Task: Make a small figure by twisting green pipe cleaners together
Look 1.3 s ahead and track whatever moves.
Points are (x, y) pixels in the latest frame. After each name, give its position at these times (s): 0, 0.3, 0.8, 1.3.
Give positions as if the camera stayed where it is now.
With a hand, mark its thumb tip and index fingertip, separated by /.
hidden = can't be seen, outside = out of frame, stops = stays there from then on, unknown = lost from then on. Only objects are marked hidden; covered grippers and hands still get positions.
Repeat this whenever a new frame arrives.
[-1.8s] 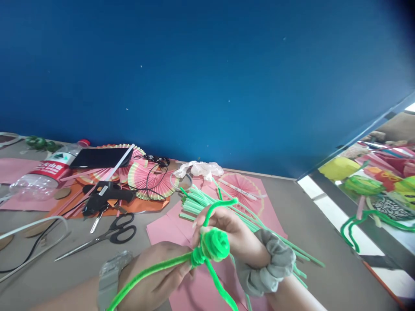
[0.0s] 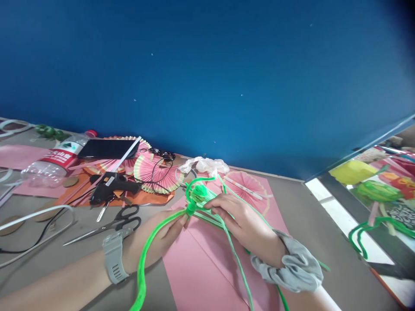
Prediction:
left hand: (186, 217)/(188, 228) (188, 218)/(189, 233) (184, 216)/(186, 235) (183, 223)/(192, 221)
right hand: (217, 207)/(205, 209) (217, 211)/(206, 212) (224, 199)/(220, 203) (223, 193)/(222, 205)

